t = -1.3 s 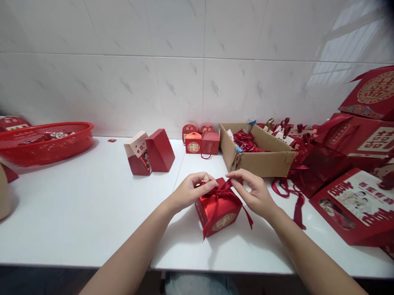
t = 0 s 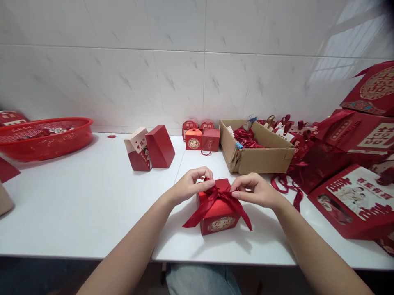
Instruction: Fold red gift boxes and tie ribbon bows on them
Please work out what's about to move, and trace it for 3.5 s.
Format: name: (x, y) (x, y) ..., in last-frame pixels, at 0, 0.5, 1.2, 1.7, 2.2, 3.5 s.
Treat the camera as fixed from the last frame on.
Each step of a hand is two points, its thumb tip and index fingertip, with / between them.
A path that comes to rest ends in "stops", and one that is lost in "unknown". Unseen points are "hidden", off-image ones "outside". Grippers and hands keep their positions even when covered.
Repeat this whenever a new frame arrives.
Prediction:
left hand: (215, 181)/(210, 187) (216, 182)/(203, 189) (223, 189)/(200, 189) (223, 188)/(198, 189) (216, 186)/(217, 194) (214, 179)/(206, 188)
right hand: (231, 195)/(234, 198) (222, 186)/(238, 192) (225, 181)/(241, 192) (226, 181)/(242, 191) (229, 177)/(242, 188) (240, 229)/(230, 173)

